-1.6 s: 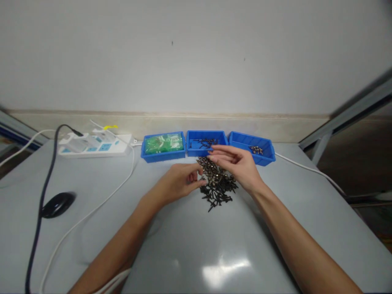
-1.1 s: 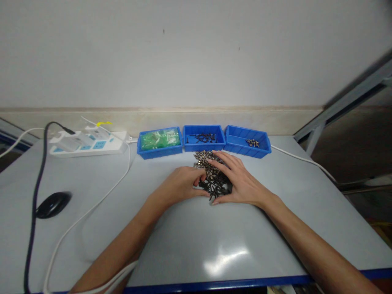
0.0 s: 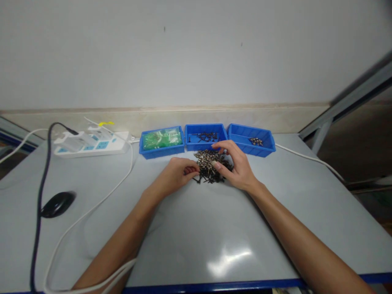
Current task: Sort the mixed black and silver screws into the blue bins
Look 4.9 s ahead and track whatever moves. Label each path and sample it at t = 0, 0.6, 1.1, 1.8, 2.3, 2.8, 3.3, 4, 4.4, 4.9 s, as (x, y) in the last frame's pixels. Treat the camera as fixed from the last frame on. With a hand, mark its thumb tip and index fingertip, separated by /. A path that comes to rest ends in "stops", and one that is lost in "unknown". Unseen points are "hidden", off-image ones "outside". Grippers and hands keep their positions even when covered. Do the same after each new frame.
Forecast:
left hand: (198, 173)/(199, 175) (207, 167)/(199, 162) (199, 181)/(199, 174) (201, 165)/(202, 163) (207, 166)/(202, 162) (198, 173)/(199, 176) (201, 166)/(201, 166) (197, 172)/(202, 172) (199, 169)/(200, 171) (206, 171)/(201, 162)
right hand: (213, 164)/(211, 149) (209, 169)/(206, 165) (209, 152)/(208, 132) (223, 151)/(221, 147) (210, 169)/(208, 165) (222, 154)/(218, 145) (214, 168)/(209, 163) (218, 159)/(218, 136) (220, 155)/(218, 140) (210, 170)/(206, 168)

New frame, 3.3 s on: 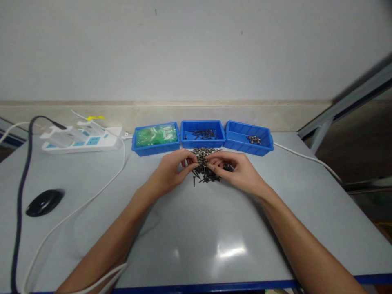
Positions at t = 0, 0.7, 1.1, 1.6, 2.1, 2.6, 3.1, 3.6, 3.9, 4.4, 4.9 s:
left hand: (195, 164)/(195, 165) (192, 170)/(197, 170) (194, 167)/(195, 169) (200, 170)/(196, 161) (192, 166)/(197, 167) (196, 160)/(198, 156) (200, 160)/(200, 164) (192, 170)/(194, 171) (195, 164)/(195, 162) (189, 165)/(191, 163) (189, 164)/(190, 166)
right hand: (209, 167)/(204, 161) (213, 157)/(214, 134) (216, 154)/(214, 138) (205, 169)/(201, 166) (210, 158)/(213, 132) (209, 160)/(206, 154) (206, 165)/(206, 160) (209, 158)/(210, 134) (209, 161)/(205, 152) (211, 155)/(210, 145) (223, 146)/(223, 136)

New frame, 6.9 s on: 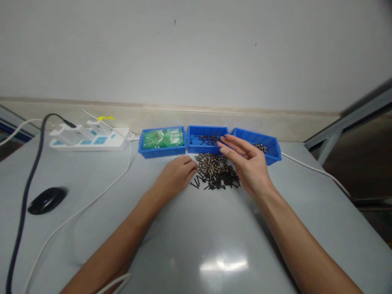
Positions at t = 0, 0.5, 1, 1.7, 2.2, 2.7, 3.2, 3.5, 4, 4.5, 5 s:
black screw: (194, 185) (194, 185) (194, 185) (193, 185) (196, 174) (201, 167) (207, 170) hidden hidden hidden hidden
left hand: (196, 170)/(197, 171) (196, 167)/(197, 168) (200, 163)/(203, 160) (195, 187)/(196, 184) (196, 174)/(199, 177) (204, 169)/(200, 168) (210, 174)/(203, 169) (199, 175)/(202, 169) (193, 173)/(195, 176) stops
right hand: (222, 151)/(226, 139) (223, 156)/(223, 153) (221, 161)/(220, 156) (243, 148)/(246, 140) (235, 151)/(233, 148) (216, 166)/(213, 160) (213, 175)/(211, 169) (216, 158)/(214, 149) (233, 158)/(229, 147) (240, 160)/(232, 147) (235, 162)/(227, 155)

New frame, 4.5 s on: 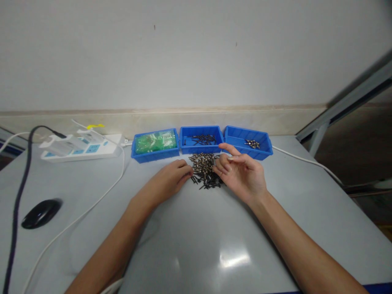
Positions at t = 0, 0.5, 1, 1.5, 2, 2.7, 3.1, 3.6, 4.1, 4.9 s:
black screw: hidden hidden hidden hidden (189, 182) (185, 186) (194, 172) (202, 174) hidden hidden
left hand: (189, 176)/(192, 179) (188, 174)/(190, 177) (197, 170)/(194, 169) (190, 174)/(194, 173) (190, 171)/(193, 173) (182, 188)/(190, 186) (190, 175)/(194, 176) (198, 174)/(199, 172) (194, 177)/(197, 179) (191, 171)/(193, 172)
right hand: (230, 158)/(221, 146) (225, 160)/(216, 154) (212, 162)/(203, 159) (208, 159)/(208, 153) (214, 157)/(211, 148) (208, 168)/(207, 143) (208, 166)/(204, 155) (205, 179)/(203, 173) (214, 159)/(213, 146) (213, 155)/(212, 137)

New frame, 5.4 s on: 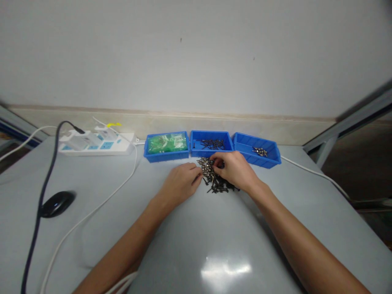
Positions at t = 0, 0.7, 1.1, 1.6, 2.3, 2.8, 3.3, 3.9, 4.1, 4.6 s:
black screw: hidden hidden hidden hidden (204, 187) (198, 186) (209, 173) (215, 170) hidden hidden
silver screw: (214, 165) (225, 150) hidden hidden hidden hidden hidden hidden hidden hidden
left hand: (201, 176)/(201, 178) (203, 181)/(206, 183) (205, 174)/(206, 176) (208, 188)/(210, 186) (203, 174)/(205, 175) (201, 187)/(203, 184) (204, 176)/(214, 171) (209, 175)/(212, 171) (208, 177)/(212, 177) (210, 167)/(209, 169)
right hand: (218, 165)/(208, 162) (226, 154)/(228, 149) (218, 172)/(215, 166) (221, 171)/(216, 161) (220, 171)/(215, 165) (221, 171)/(216, 164) (224, 166)/(219, 156) (220, 171)/(218, 167) (224, 166)/(225, 140) (218, 177)/(216, 169)

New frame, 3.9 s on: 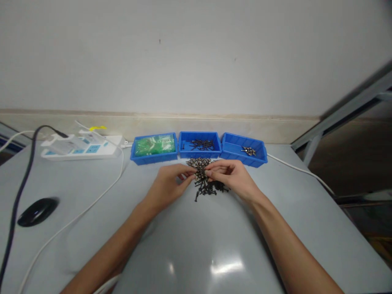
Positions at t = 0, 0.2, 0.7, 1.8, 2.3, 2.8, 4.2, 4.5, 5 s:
black screw: (197, 197) (197, 197) (197, 197) (197, 197) (197, 197) (193, 190) hidden hidden hidden
left hand: (195, 176)/(198, 173) (195, 179)/(199, 178) (195, 169)/(194, 171) (192, 174)/(194, 174) (196, 179)/(198, 178) (187, 191)/(189, 193) (191, 183)/(192, 186) (194, 178)/(196, 180) (196, 183)/(198, 184)
right hand: (204, 173)/(204, 168) (208, 167)/(210, 141) (201, 179)/(201, 170) (209, 165)/(208, 164) (203, 178)/(203, 174) (215, 162)/(214, 150) (209, 167)/(207, 158) (200, 182)/(197, 175) (207, 172)/(204, 154)

